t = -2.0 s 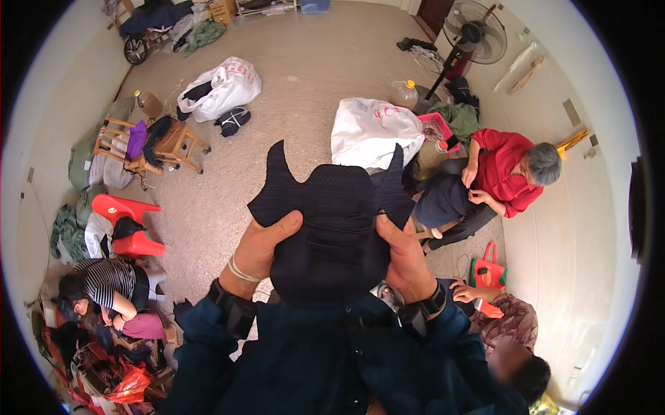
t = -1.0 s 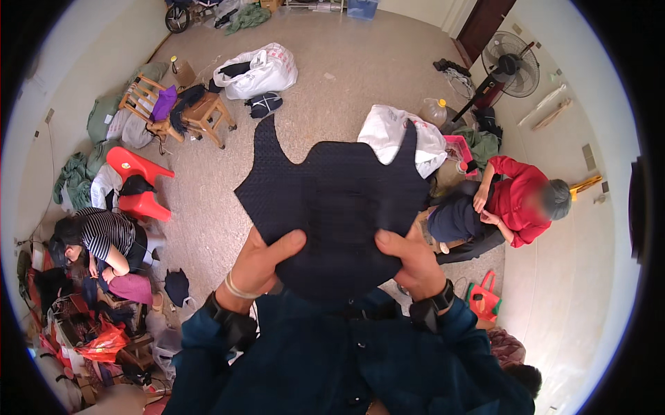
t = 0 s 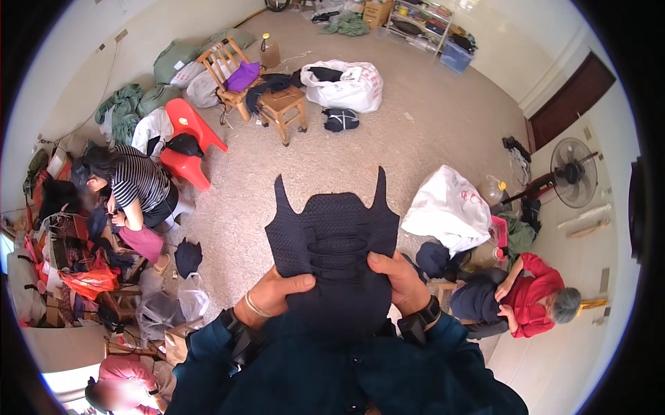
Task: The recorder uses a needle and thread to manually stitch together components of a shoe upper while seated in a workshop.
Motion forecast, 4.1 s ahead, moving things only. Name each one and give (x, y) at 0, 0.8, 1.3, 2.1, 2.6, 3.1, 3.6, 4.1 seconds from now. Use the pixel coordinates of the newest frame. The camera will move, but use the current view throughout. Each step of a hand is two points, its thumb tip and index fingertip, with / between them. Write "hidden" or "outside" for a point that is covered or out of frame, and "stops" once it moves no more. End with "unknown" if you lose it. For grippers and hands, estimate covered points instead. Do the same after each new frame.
laced navy shoe upper: (336, 254) (250, 123) (263, 89) (307, 107) (311, 130) (297, 99) (257, 108) (222, 140)
left hand: (317, 278)/(325, 244) (233, 138)/(235, 130) (249, 97)/(257, 98) (187, 128)/(192, 127) (197, 81)/(200, 84) (227, 53)/(225, 57) (235, 54)/(228, 57) (276, 4)/(271, 7)
right hand: (368, 253)/(350, 230) (275, 118)/(265, 118) (281, 79)/(271, 84) (313, 100)/(311, 103) (314, 127)/(318, 133) (299, 98)/(301, 102) (257, 108)/(260, 112) (222, 141)/(221, 147)

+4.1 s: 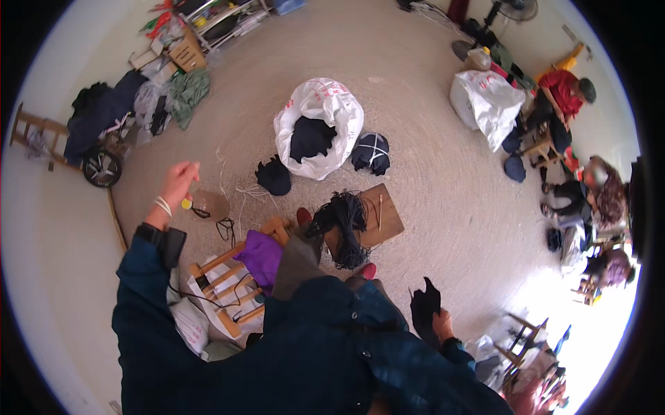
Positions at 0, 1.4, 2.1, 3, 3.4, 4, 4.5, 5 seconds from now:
laced navy shoe upper: (425, 309) (364, 299) (401, 257) (306, 220) (238, 164) (266, 172) (271, 176) (271, 176)
left hand: (197, 163)/(196, 177) (169, 175)/(168, 165) (292, 186)/(288, 183) (301, 217)/(312, 214) (240, 160)/(246, 155) (263, 182)/(265, 185) (277, 159)/(275, 161) (301, 154)/(294, 154)
right hand: (435, 310)/(436, 310) (374, 301)/(370, 295) (392, 263)/(388, 255) (323, 235)/(327, 227) (320, 224)/(317, 221) (325, 227)/(322, 226) (341, 226)/(342, 222) (348, 232)/(355, 222)

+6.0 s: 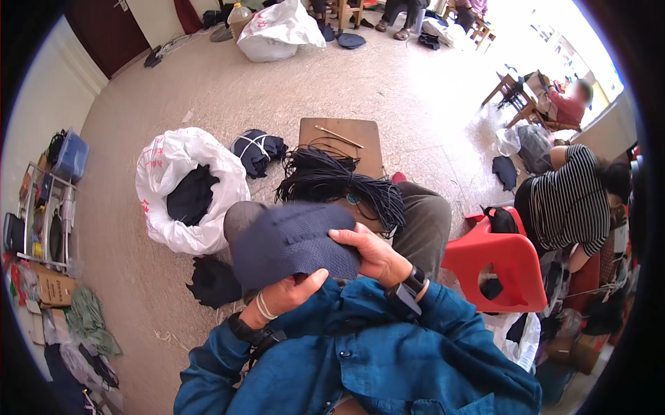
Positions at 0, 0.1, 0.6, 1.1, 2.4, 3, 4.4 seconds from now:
unlaced navy shoe upper: (294, 245) (316, 257) (254, 241) (219, 191) (313, 263) (347, 200) (325, 195)
bundle of black laces: (339, 185) (339, 185) (331, 185) (367, 166) (389, 286) (392, 284) (381, 274)
left hand: (320, 273)/(320, 261) (310, 264)/(311, 260) (238, 246)/(237, 227) (168, 226)/(190, 190) (299, 241)/(303, 229) (332, 211)/(331, 200) (302, 185)/(301, 188)
right hand: (331, 233)/(319, 226) (337, 243)/(330, 233) (345, 191)/(353, 176) (364, 152)/(358, 134) (416, 296)/(404, 276) (397, 262)/(395, 249) (357, 230)/(359, 209)

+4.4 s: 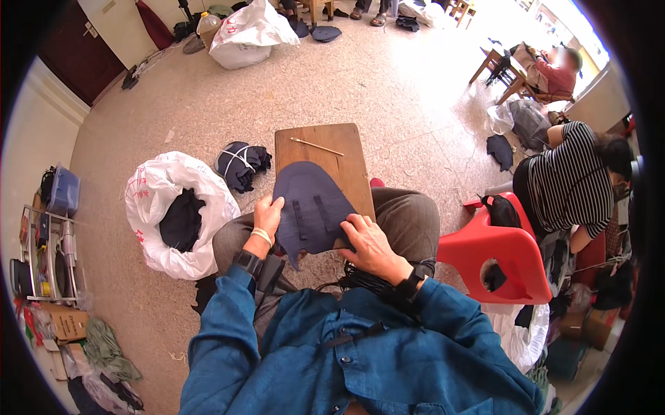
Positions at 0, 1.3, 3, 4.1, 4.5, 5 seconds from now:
unlaced navy shoe upper: (310, 210) (320, 203) (326, 193) stops
long metal lacing needle: (317, 146) (317, 146) hidden (344, 204) (347, 204) (354, 193)
left hand: (286, 201)/(286, 204) (312, 231)/(307, 216) (326, 202)/(324, 199) (331, 193)/(335, 197) (333, 199)/(331, 204) (335, 205)/(329, 190)
right hand: (346, 243)/(346, 222) (362, 196)/(367, 186) (327, 143)/(328, 141) (356, 217)/(353, 213) (363, 216)/(361, 212) (368, 197)/(372, 200)

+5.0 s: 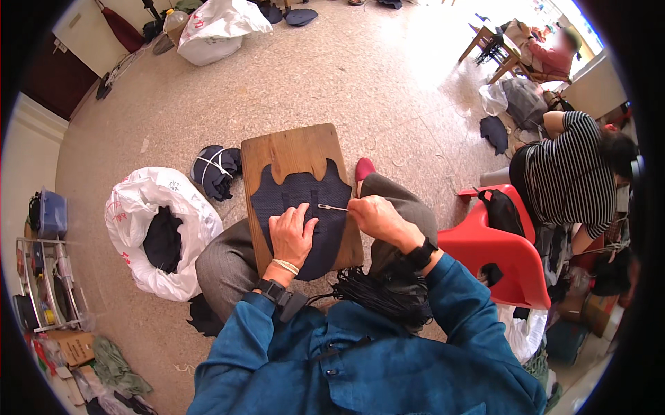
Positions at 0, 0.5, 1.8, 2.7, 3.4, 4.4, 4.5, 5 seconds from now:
long metal lacing needle: (335, 209) (323, 207) (333, 220) (334, 224) (335, 226) (337, 220) (339, 214) (296, 312)
left hand: (316, 219)/(307, 203) (316, 219)/(305, 201) (313, 226)/(308, 212) (314, 229)/(310, 214) (315, 228)/(313, 215) (314, 230)/(313, 218) (313, 228)/(314, 217) (296, 236)/(293, 241)
right hand: (352, 209)/(356, 212) (343, 211)/(346, 212) (354, 224)/(356, 224) (357, 224)/(357, 224) (359, 228)/(358, 227) (361, 225)/(360, 222) (362, 219)/(362, 217) (331, 328)/(293, 340)

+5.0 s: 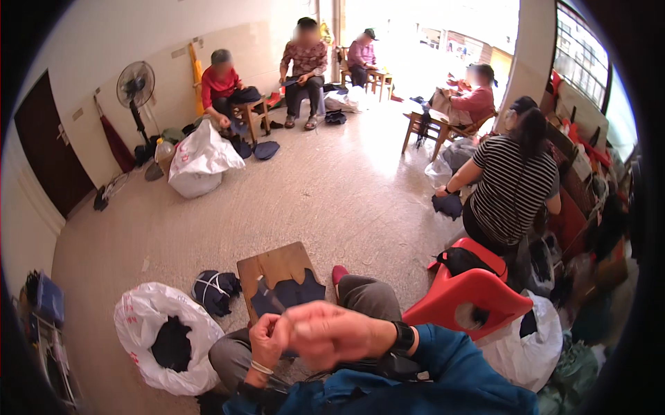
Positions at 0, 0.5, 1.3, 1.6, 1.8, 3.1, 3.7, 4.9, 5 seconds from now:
bundle of black laces: (390, 365) (390, 365) (390, 365) (390, 365) (390, 365) (380, 362) (358, 359) (341, 363) (334, 361)
long metal lacing needle: (277, 303) hidden hidden hidden (301, 275) (279, 275) stops
left hand: (287, 320)/(285, 324) (290, 340)/(288, 345) (293, 344)/(290, 349) (291, 345)/(290, 350) (294, 345)/(292, 349) (284, 345)/(290, 334) (338, 354)/(341, 351) (329, 356)/(331, 364) (325, 355)/(327, 363)
right hand: (301, 326)/(283, 344) outside outside (314, 413)/outside (309, 287)/(311, 291) (359, 348)/(363, 346) (361, 363)/(366, 361) (347, 357)/(336, 348) (338, 365)/(323, 352)

